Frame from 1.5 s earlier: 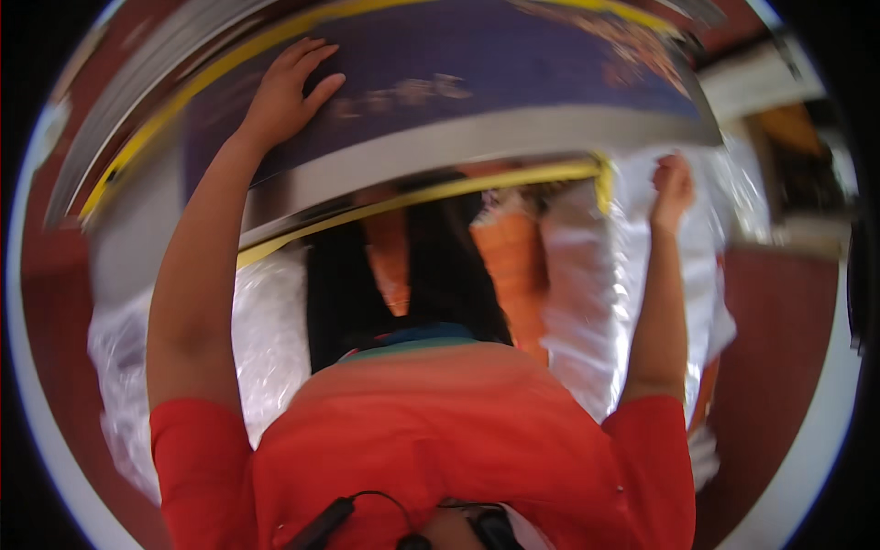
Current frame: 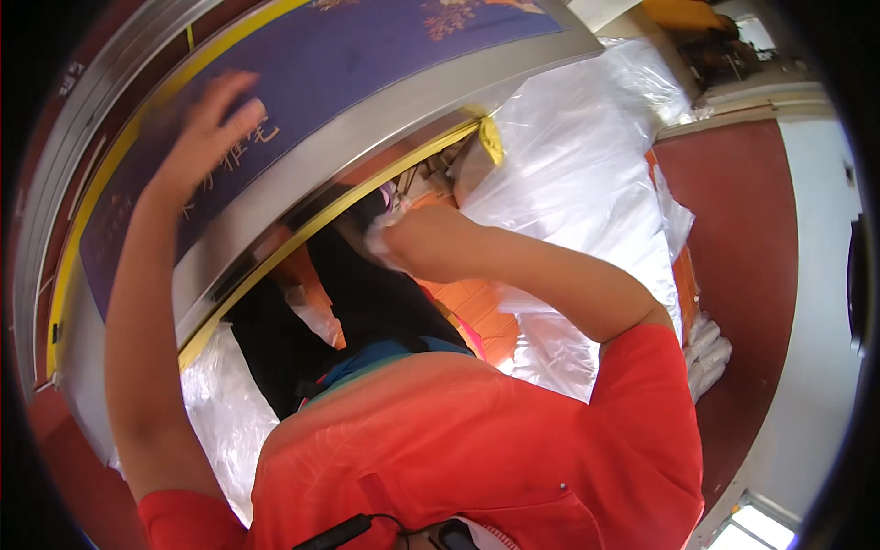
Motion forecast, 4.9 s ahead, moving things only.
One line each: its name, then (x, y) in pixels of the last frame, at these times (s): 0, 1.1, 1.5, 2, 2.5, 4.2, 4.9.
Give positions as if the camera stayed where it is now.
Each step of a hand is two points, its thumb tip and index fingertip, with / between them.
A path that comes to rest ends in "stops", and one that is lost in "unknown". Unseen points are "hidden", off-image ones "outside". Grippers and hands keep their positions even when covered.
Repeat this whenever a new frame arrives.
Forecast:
large clear plastic bag: (550, 192) (254, 194) (130, 321) (183, 318) (300, 246) (287, 321) (152, 410)
left hand: (249, 118)/(245, 72) (69, 439)/(64, 422) (73, 461)/(60, 455) (82, 374)/(72, 380) (93, 333)/(81, 318) (298, 420)/(286, 397) (123, 450)/(124, 454)
right hand: (390, 257)/(395, 251) (486, 25)/(513, 2) (423, 18)/outside (458, 8)/outside outside unknown

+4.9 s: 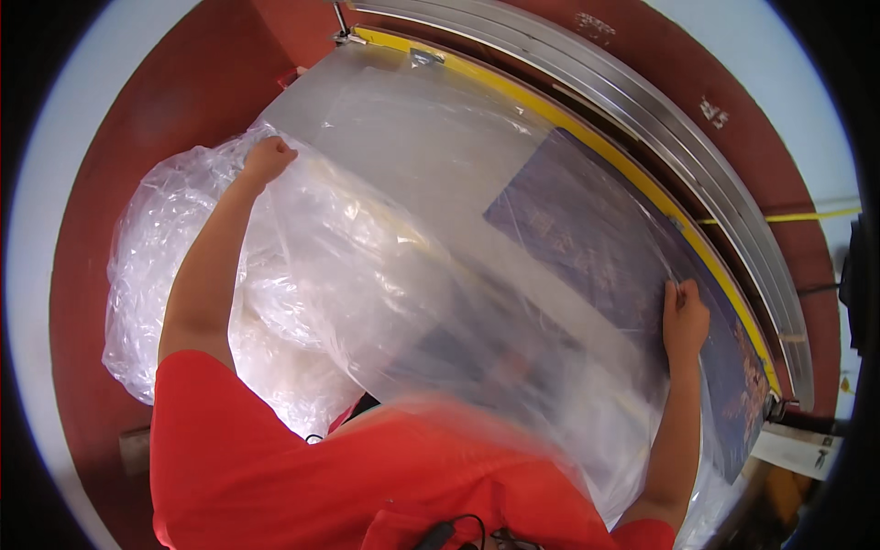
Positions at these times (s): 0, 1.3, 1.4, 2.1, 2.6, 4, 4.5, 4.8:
large clear plastic bag: (454, 275) (465, 236) (465, 236) (480, 244) (626, 341) (585, 358) (608, 307) (595, 296)
left hand: (296, 149)/(288, 148) (354, 77)/(345, 91) (356, 77)/(347, 90) (355, 80)/(353, 86) (344, 78)/(337, 78) (240, 85)/(243, 70) (382, 38)/(367, 39) (383, 47)/(367, 45)
right hand: (672, 284)/(680, 296) (667, 278)/(673, 286) (667, 278)/(673, 286) (667, 281)/(673, 285) (773, 509)/(775, 507) (732, 381)/(733, 384) (766, 337)/(761, 348) (764, 342)/(757, 354)

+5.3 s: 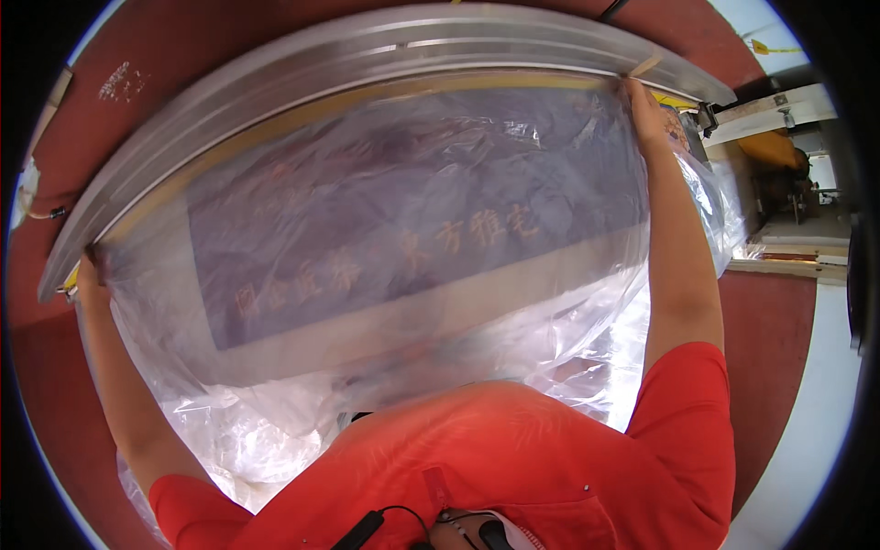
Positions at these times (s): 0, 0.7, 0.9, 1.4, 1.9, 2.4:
large clear plastic bag: (399, 247) (443, 267) (475, 273) (448, 344) (454, 246) (395, 293)
left hand: (80, 249)/(88, 246) (383, 107)/(368, 104) (521, 122)/(506, 125) (104, 429)/(105, 426) (85, 299)/(81, 297) (97, 331)/(97, 334)
right hand: (628, 78)/(624, 86) (548, 116)/(543, 118) (537, 124)/(536, 122) (567, 279)/(558, 261) (685, 194)/(701, 162) (663, 204)/(675, 182)

